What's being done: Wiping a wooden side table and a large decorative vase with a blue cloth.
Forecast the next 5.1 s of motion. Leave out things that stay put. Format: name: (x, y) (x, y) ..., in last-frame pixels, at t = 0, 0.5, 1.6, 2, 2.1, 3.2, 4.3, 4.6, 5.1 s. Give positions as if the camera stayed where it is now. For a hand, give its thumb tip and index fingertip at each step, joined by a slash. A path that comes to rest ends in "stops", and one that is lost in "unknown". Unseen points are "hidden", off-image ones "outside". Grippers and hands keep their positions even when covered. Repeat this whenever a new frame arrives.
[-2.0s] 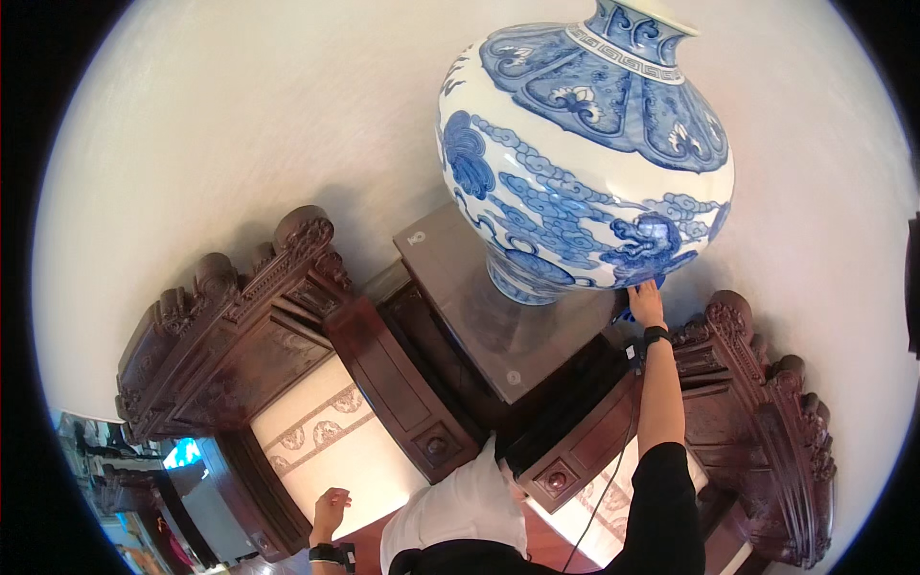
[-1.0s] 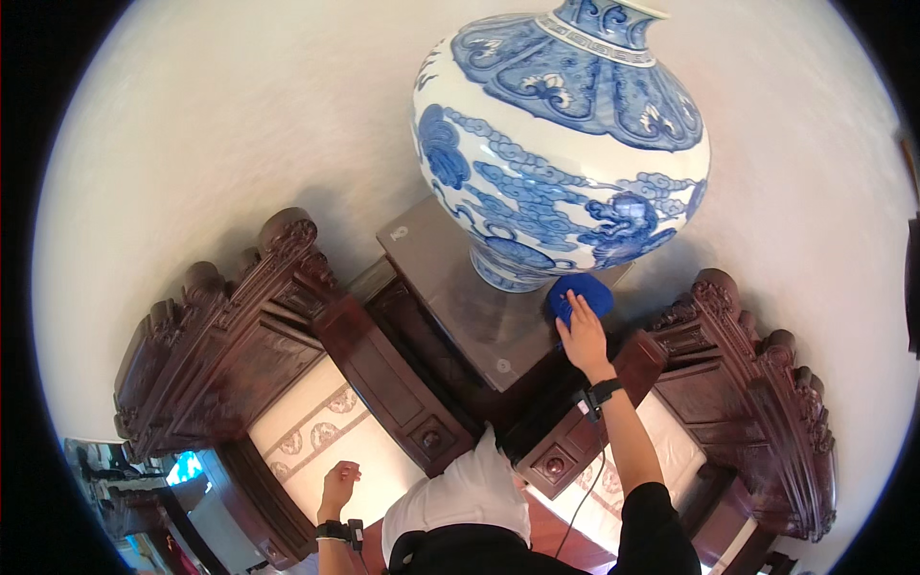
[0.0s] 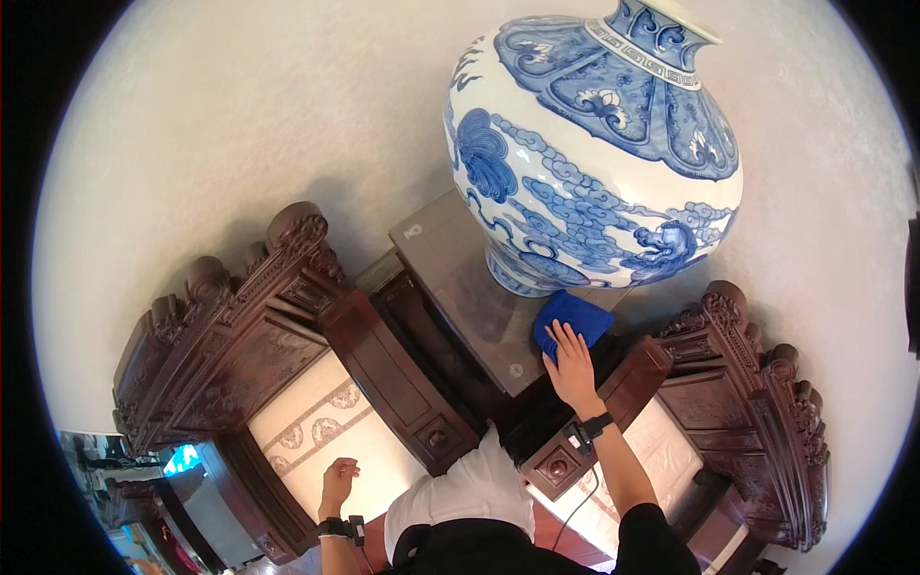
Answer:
blue cloth: (571, 322) (604, 316) (529, 345) (511, 324) (501, 315) (445, 236) (485, 211) (465, 230) (476, 303)
right hand: (547, 352)/(551, 325) (600, 279)/(602, 268) (499, 372)/(503, 344) (473, 329)/(481, 303) (462, 315)/(472, 291) (406, 240)/(421, 222) (457, 197)/(477, 192) (433, 230)/(453, 220) (458, 333)/(466, 313)

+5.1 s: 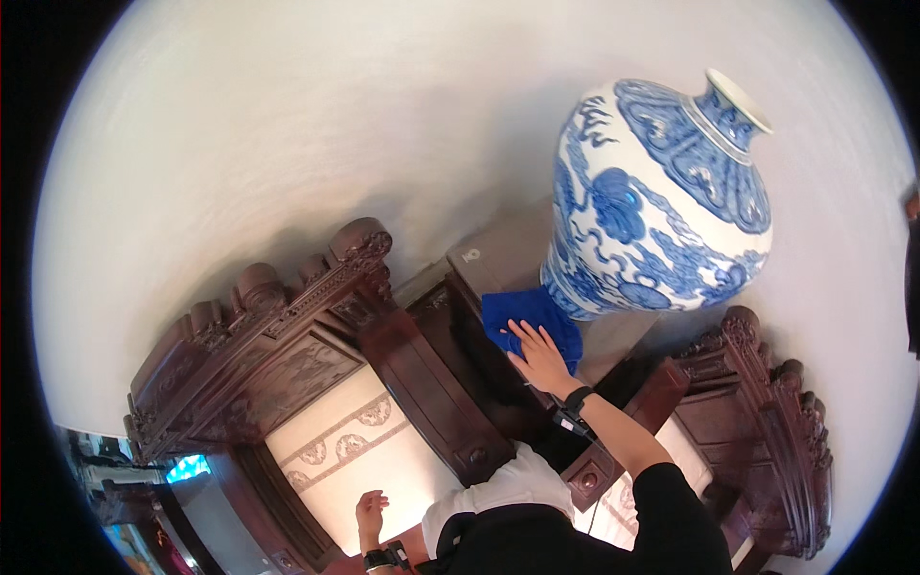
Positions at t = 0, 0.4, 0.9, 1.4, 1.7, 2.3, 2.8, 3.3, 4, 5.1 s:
blue cloth: (529, 325) (563, 350) (611, 348) (649, 332) (665, 320) (661, 327) (621, 343) (544, 343) (484, 253) (553, 390)
left hand: (376, 492)/(381, 490) (373, 489)/(378, 488) (386, 495)/(390, 494) (408, 518)/(410, 519) (411, 518)/(413, 520) (407, 502)/(406, 502) (417, 500)/(418, 500) (419, 536)/(422, 536) (452, 569)/(455, 569) (401, 553)/(404, 552)
right hand: (513, 353)/(518, 335) (551, 381)/(556, 368) (608, 379)/(612, 369) (642, 314)/(646, 311) (659, 298)/(663, 292) (642, 301)/(645, 291) (609, 360)/(620, 348) (529, 356)/(531, 333) (463, 276)/(463, 256) (548, 412)/(541, 393)

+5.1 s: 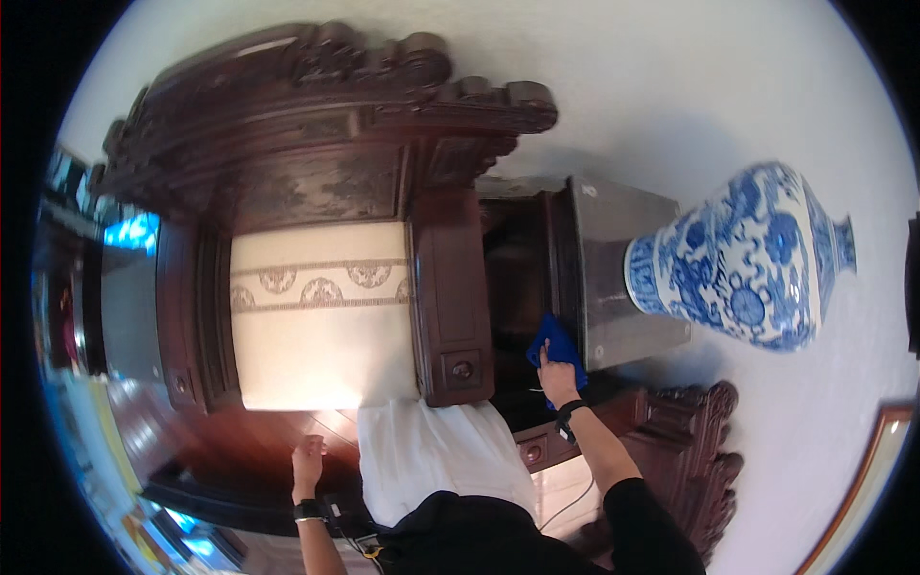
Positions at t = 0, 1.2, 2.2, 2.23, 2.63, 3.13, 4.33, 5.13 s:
blue cloth: (556, 352) (594, 369) (582, 346) (577, 352) (527, 356) (560, 364) (604, 296) (587, 292)
left hand: (318, 436)/(320, 436) (301, 374)/(301, 371) (268, 376)/(266, 390) (275, 374)/(275, 385) (280, 377)/(279, 380) (298, 382)/(300, 383) (313, 404)/(315, 405) (322, 423)/(323, 424)
right hand: (540, 369)/(544, 348) (613, 365)/(603, 346) (591, 343)/(579, 328) (585, 348)/(572, 334) (545, 354)/(536, 347) (571, 362)/(561, 350) (576, 279)/(583, 274) (555, 308)/(560, 281)

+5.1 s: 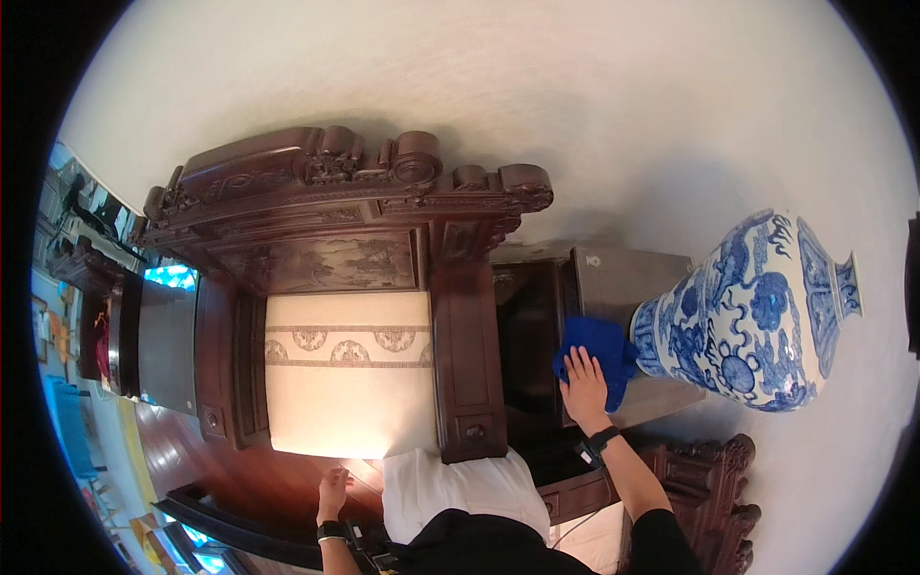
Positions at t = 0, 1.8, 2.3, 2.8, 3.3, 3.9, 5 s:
blue cloth: (595, 359) (557, 377) (549, 438) (570, 470) (632, 480) (558, 427) (638, 411)
left hand: (345, 468)/(346, 469) (377, 524)/(379, 524) (344, 482)/(347, 483) (358, 432)/(361, 433) (372, 421)/(374, 423) (347, 459)/(347, 458) (350, 470)/(350, 469)
right hand: (564, 375)/(569, 349) (554, 385)/(558, 380) (540, 448)/(545, 448) (596, 478)/(585, 470) (648, 495)/(642, 486) (557, 429)/(559, 417) (649, 413)/(643, 405)

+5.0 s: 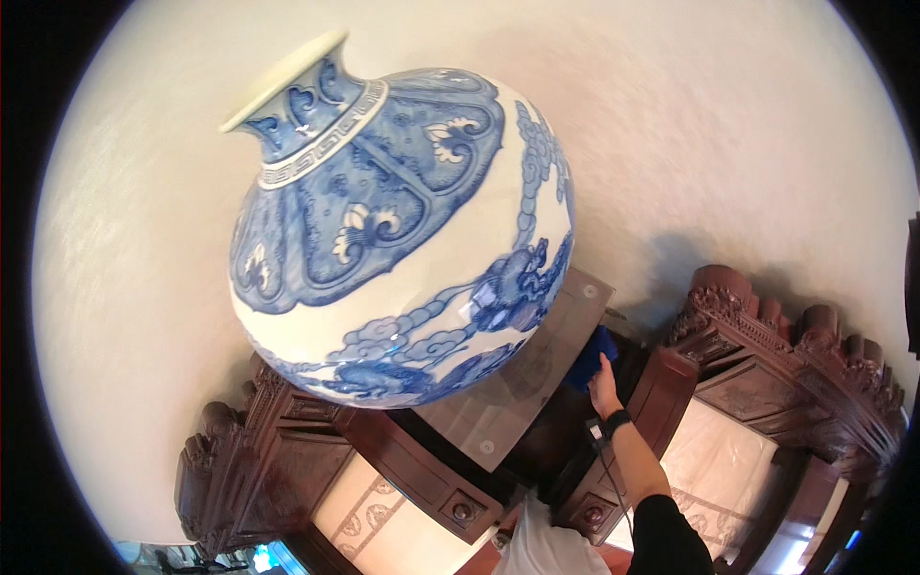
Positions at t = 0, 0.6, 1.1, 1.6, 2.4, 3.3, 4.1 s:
blue cloth: (592, 359) (603, 283) (580, 309) (601, 342) (627, 386) (623, 331) (519, 464)
right hand: (605, 349)/(593, 348) (566, 299)/(565, 277) (560, 343)/(543, 322) (564, 293)/(559, 279) (645, 369)/(644, 357) (620, 316)/(619, 307) (531, 455)/(535, 452)

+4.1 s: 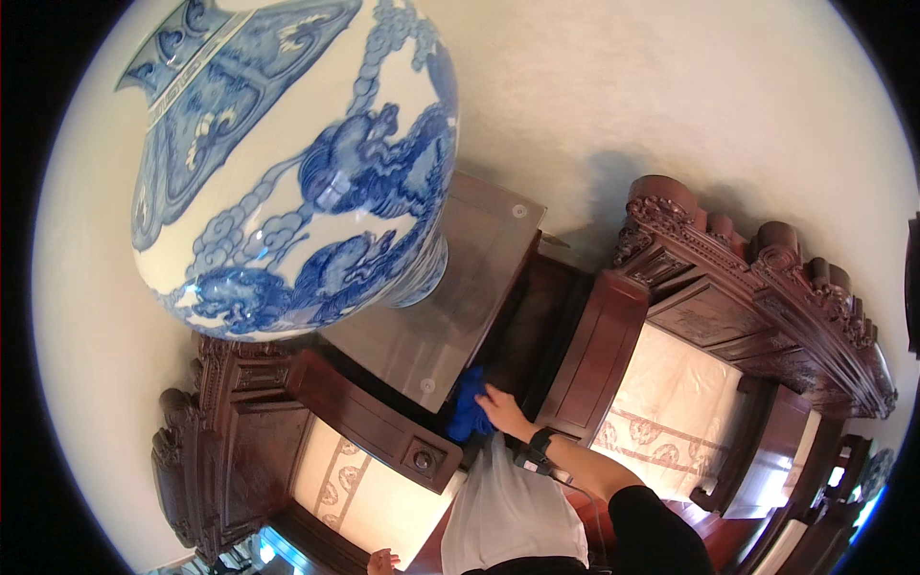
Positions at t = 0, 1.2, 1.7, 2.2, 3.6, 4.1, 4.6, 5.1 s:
blue cloth: (469, 404) (531, 284) (537, 347) (559, 389) (748, 487) (891, 406) (771, 333) (707, 219)
left hand: (387, 554)/(390, 551) (388, 558)/(390, 556) (391, 560)/(394, 562) (372, 524)/(385, 538) (435, 460)/(428, 463) (452, 458)/(444, 457) (536, 438)/(512, 419) (564, 422)/(530, 417)
right hand: (479, 392)/(484, 389) (538, 279)/(537, 276) (551, 344)/(542, 343) (590, 379)/(568, 370) (774, 488)/(771, 468) unknown

